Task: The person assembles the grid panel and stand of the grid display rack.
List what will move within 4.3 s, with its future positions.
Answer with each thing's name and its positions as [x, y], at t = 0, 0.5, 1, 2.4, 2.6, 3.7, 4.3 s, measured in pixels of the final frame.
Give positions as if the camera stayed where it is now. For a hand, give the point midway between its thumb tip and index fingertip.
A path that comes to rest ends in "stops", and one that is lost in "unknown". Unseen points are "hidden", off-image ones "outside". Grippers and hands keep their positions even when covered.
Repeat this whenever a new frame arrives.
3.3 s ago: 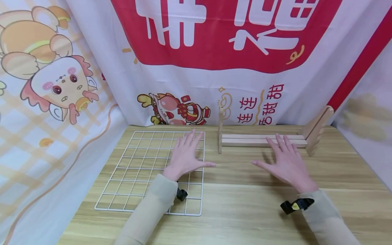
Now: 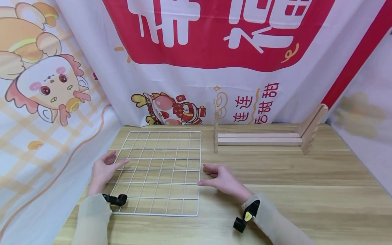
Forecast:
white wire grid panel: [155, 166] [165, 165] [167, 164] [167, 162] [166, 159] [165, 151] [165, 145]
left hand: [119, 155] [121, 155] [121, 153] [122, 153] [121, 152] [114, 141] [111, 134]
right hand: [198, 173] [206, 169] [209, 168] [212, 163] [212, 160] [214, 153] [215, 149]

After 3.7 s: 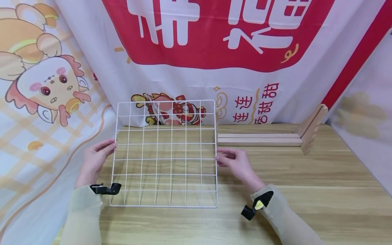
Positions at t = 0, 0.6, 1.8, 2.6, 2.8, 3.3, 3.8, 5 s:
white wire grid panel: [165, 151] [164, 145] [161, 140] [160, 142] [160, 142] [160, 142] [160, 142] [156, 145]
left hand: [114, 141] [111, 135] [103, 129] [94, 124] [100, 122] [121, 121] [121, 119] [121, 124]
right hand: [213, 153] [215, 149] [215, 146] [213, 148] stops

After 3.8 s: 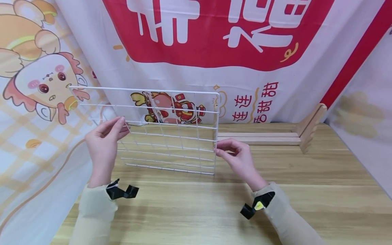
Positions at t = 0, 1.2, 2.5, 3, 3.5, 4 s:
right hand: [212, 148] [212, 149] [276, 135] [297, 133] [315, 133] [318, 127]

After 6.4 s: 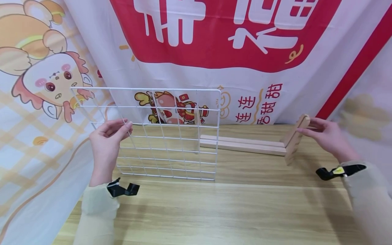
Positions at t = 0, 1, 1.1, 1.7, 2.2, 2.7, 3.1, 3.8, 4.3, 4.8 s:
white wire grid panel: [159, 143] [160, 143] [160, 143] [160, 143] [159, 143] [160, 143] [160, 142] [175, 133] [184, 114] [199, 98]
wooden rack stand: [243, 145] [227, 149] [226, 150] [220, 152] [220, 153] stops
left hand: [125, 122] [125, 122] [126, 122] [126, 122] [126, 121] [126, 121] [127, 121] [140, 108] [151, 84] [164, 67]
right hand: [296, 125] [279, 131] [277, 131] [271, 132] stops

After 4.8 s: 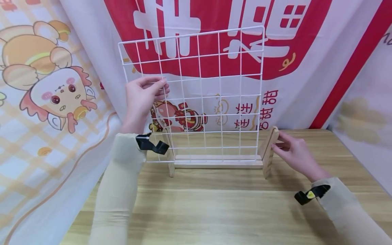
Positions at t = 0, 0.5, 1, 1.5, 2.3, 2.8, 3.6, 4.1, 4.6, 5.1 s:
white wire grid panel: [196, 105] [204, 97] [212, 84] [218, 69] [216, 73] [217, 74] [218, 80] [218, 81] [219, 85] [219, 86]
left hand: [162, 77] [172, 65] [180, 49] [185, 37] [181, 40] [183, 42] [187, 47] [187, 49] [187, 53] unknown

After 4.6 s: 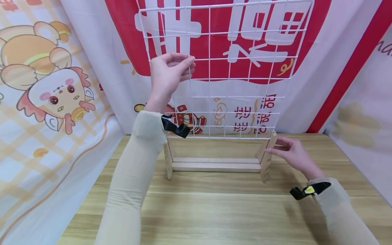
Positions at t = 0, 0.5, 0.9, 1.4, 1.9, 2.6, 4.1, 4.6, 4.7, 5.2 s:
white wire grid panel: [219, 88] [219, 89] [219, 90] [219, 92] [218, 94] [219, 100] [216, 107] [216, 109] [216, 109] [217, 114]

